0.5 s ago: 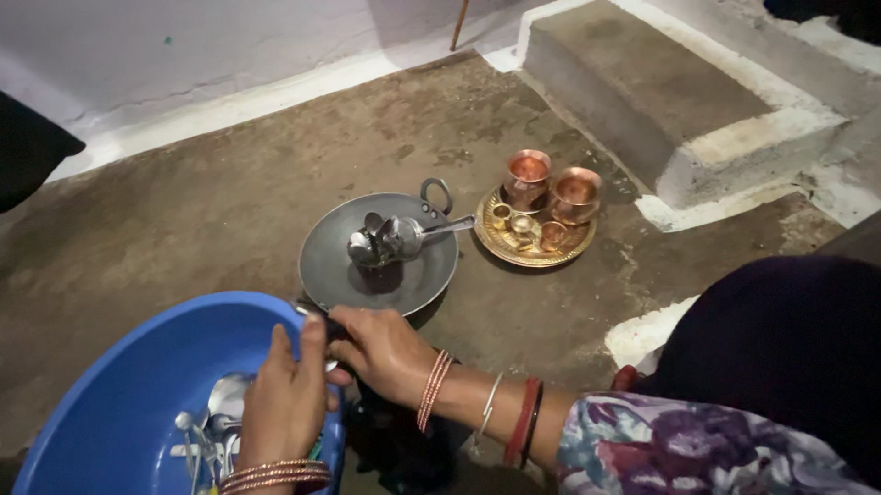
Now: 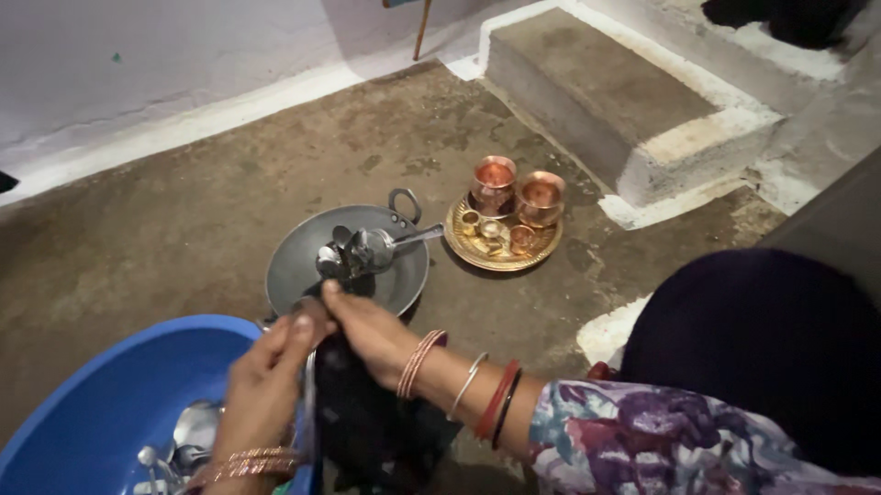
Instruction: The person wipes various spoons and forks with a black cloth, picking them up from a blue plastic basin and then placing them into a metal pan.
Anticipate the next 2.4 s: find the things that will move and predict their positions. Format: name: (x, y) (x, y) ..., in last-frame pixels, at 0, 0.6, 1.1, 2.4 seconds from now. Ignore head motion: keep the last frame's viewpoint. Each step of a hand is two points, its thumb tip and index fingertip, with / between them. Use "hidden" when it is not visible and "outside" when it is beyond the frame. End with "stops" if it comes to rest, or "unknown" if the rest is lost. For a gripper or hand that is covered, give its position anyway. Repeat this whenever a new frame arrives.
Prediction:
steel spoon: (310, 378) (359, 332) (385, 258) (350, 246)
black cloth: (374, 412) (393, 400) stops
left hand: (304, 324)/(322, 323) (353, 318)/(323, 311) (341, 306)/(321, 273) (362, 319)/(350, 275)
right hand: (327, 284)/(317, 321) (360, 277)/(356, 279) (414, 218)/(403, 221) (347, 277)/(341, 266)

